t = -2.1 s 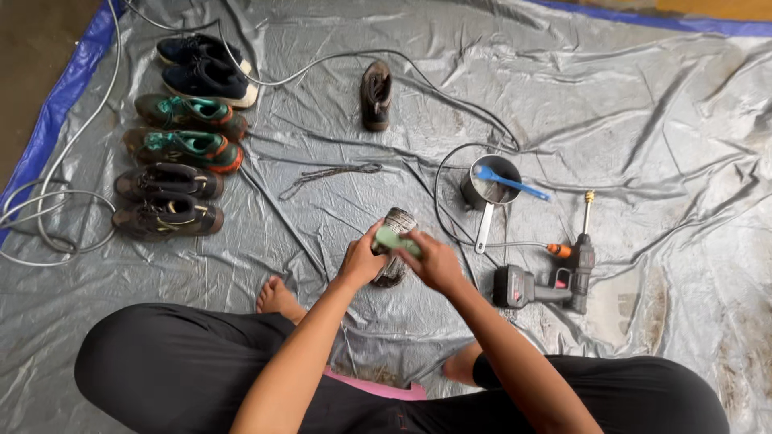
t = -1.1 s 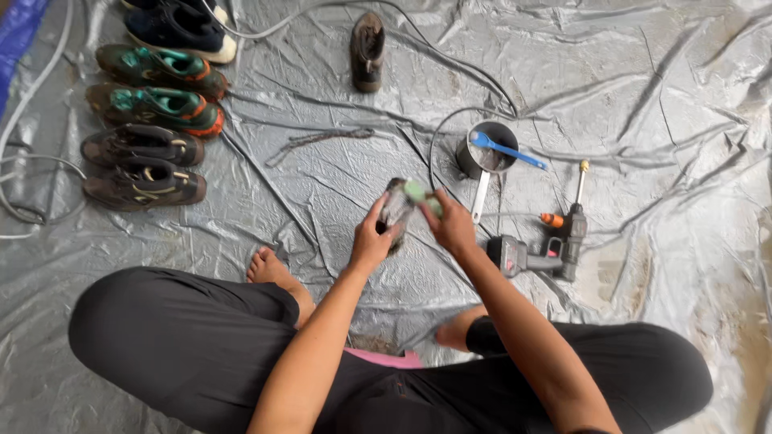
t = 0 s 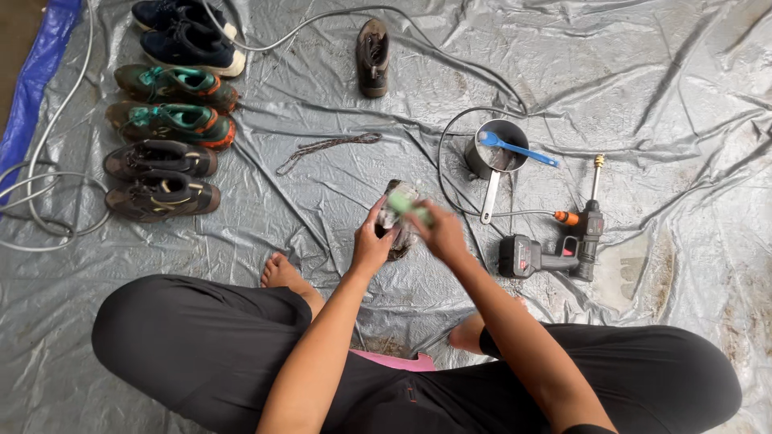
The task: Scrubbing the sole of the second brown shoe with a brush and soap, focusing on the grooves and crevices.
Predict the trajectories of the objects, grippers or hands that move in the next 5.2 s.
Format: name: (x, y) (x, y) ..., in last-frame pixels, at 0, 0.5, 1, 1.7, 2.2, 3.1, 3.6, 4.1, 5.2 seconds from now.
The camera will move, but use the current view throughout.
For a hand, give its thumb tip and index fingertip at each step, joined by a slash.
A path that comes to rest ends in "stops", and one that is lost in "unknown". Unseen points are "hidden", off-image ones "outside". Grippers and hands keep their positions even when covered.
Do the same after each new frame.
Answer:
soapy brown shoe: (398, 221) (401, 214) (402, 222) (401, 216) (392, 211) (396, 214) (399, 214) (398, 211) (407, 205)
green scrub brush: (408, 207) (389, 230) (427, 203) (397, 214) (420, 202) (405, 205) (423, 204) (421, 202) (498, 161)
left hand: (402, 236)/(388, 204) (402, 243)/(390, 204) (407, 235)/(395, 206) (405, 232)/(391, 207) (404, 233)/(375, 213) (406, 243)/(381, 192) (411, 245)/(386, 197) (407, 237)/(386, 196) (397, 230)/(403, 187)
right hand: (405, 224)/(410, 212) (389, 246)/(394, 236) (422, 219)/(430, 210) (393, 232)/(401, 219) (419, 209)/(420, 213) (399, 218)/(407, 213) (422, 214)/(425, 217) (417, 213)/(421, 215) (486, 171)/(503, 169)

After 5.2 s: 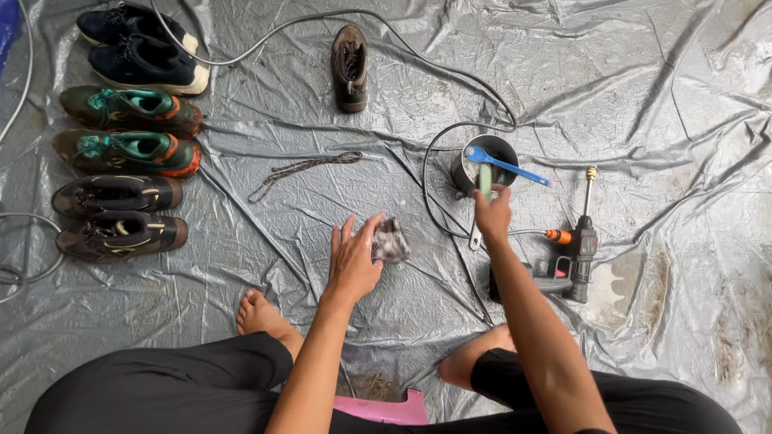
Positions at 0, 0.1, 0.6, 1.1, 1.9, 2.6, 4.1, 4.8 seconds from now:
soapy brown shoe: (388, 242) (390, 244) (399, 244) (388, 251) (383, 259) (385, 253) (381, 255) (378, 251)
green scrub brush: (486, 182) (492, 170) (473, 172) (408, 247) (407, 264) (402, 265) (402, 259) (408, 260)
left hand: (379, 270)/(384, 222) (378, 267)/(389, 228) (426, 271)/(413, 245) (416, 282)/(389, 224) (404, 296)/(382, 224) (407, 294)/(394, 229) (395, 296)/(384, 232) (401, 294)/(372, 235)
right hand: (474, 194)/(491, 189) (482, 182)/(500, 174) (467, 179)/(475, 176) (412, 264)/(407, 242) (401, 280)/(405, 265) (398, 281)/(404, 266) (401, 275)/(410, 266) (405, 273)/(414, 265)

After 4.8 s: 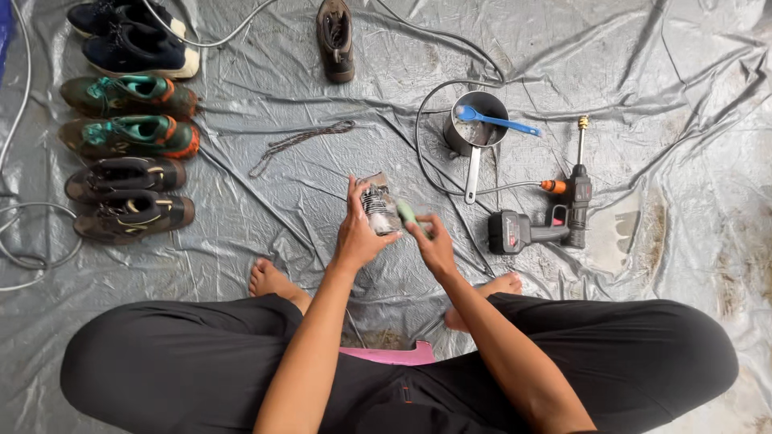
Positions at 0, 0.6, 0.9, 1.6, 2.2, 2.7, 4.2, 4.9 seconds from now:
soapy brown shoe: (379, 205) (379, 204) (379, 207) (383, 207) (387, 209) (389, 213) (405, 203) (382, 200)
green scrub brush: (409, 216) (408, 217) (412, 220) (405, 213) (414, 201) (393, 202) (423, 185) (409, 214)
left hand: (403, 244)/(372, 189) (404, 240)/(374, 186) (404, 246)/(375, 186) (410, 242)/(371, 184) (409, 248)/(379, 188) (407, 246)/(380, 203) (421, 236)/(390, 195) (413, 239)/(369, 194)
right hand: (406, 228)/(415, 221) (406, 226)/(414, 220) (409, 230)/(416, 223) (400, 225)/(408, 216) (410, 213)/(419, 202) (393, 221)/(400, 207) (420, 201)/(426, 190) (411, 227)/(412, 223)

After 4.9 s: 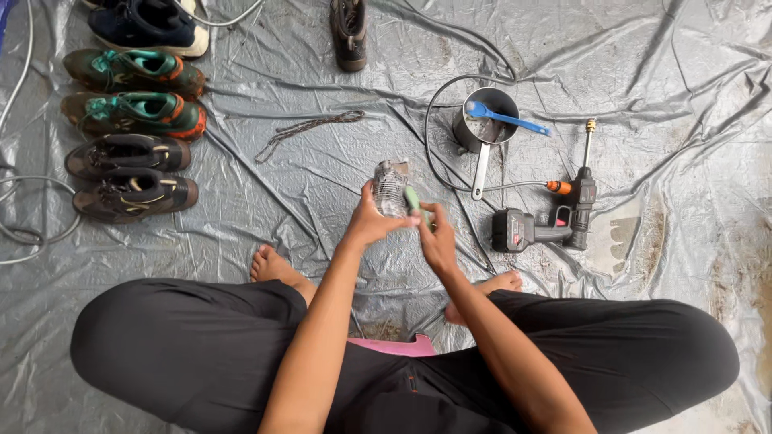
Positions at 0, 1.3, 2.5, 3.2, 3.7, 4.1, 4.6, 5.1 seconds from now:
soapy brown shoe: (391, 190) (378, 202) (384, 219) (385, 213) (381, 203) (373, 208) (376, 213) (374, 204)
green scrub brush: (416, 206) (408, 210) (394, 196) (410, 206) (376, 226) (394, 208) (473, 146) (477, 125)
left hand: (421, 230)/(377, 184) (366, 191)/(361, 204) (366, 201)/(373, 206) (355, 203)/(366, 203) (363, 191)/(351, 203) (345, 197)/(347, 217) (337, 219)/(358, 227) (329, 214)/(337, 241)
right hand: (419, 219)/(419, 215) (403, 223)/(409, 220) (384, 204)/(392, 198) (402, 215)/(409, 214) (370, 243)/(376, 234) (387, 224)/(395, 218) (465, 157)/(475, 153) (492, 129)/(488, 135)

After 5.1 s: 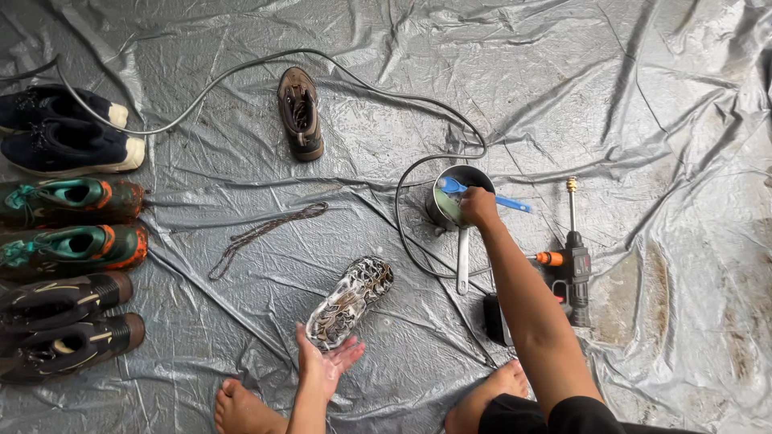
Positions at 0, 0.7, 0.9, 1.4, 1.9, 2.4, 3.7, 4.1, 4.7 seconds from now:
soapy brown shoe: (349, 303) (347, 289) (351, 288) (352, 317) (340, 326) (343, 320) (354, 322) stops
black scrub brush: hidden hidden hidden (465, 246) (362, 324) (364, 329) (361, 317) (351, 327) (362, 316)
blue long-handled utensil: (486, 195) (489, 174) (496, 189) (468, 214) (476, 223) stops
left hand: (297, 331)/(312, 350) (241, 378)/(221, 366) (353, 324)/(313, 292) (369, 349)/(331, 314) (356, 358)/(331, 310) (362, 351)/(336, 306) (375, 355)/(359, 302) (367, 352)/(353, 301) (377, 350)/(354, 303)
right hand: (466, 206)/(463, 210) (465, 213)/(456, 209) (463, 223)/(463, 218) (483, 241)/(474, 233) (365, 340)/(371, 316) (365, 351)/(372, 336) (360, 332)/(366, 305) (339, 340)/(352, 321) (345, 317)/(361, 300)

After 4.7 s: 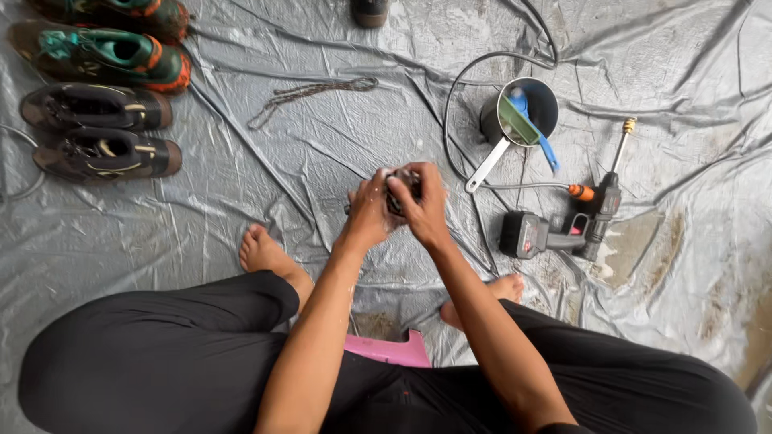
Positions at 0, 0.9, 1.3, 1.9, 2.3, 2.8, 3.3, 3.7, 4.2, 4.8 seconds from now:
soapy brown shoe: (393, 197) (409, 203) (404, 193) (411, 193) stops
black scrub brush: (404, 192) (416, 203) (409, 204) (415, 205) (415, 202) (440, 212) (422, 198) (431, 203) (430, 205) (436, 217)
left hand: (407, 229)/(395, 181) (412, 242)/(402, 196) (407, 232)/(395, 192) (415, 243)/(399, 199) (413, 243)/(403, 204) (415, 255)/(402, 203) (414, 248)/(402, 213) (417, 253)/(401, 218) (411, 249)/(405, 206) (410, 244)/(403, 212)
right hand: (390, 187)/(405, 178) (409, 189)/(421, 193) (399, 193)/(413, 195) (396, 197)/(413, 196) (394, 200)/(412, 195) (422, 206)/(438, 211) (401, 192)/(416, 193) (410, 197)/(425, 201) (408, 201)/(423, 203) (422, 203)/(434, 210)

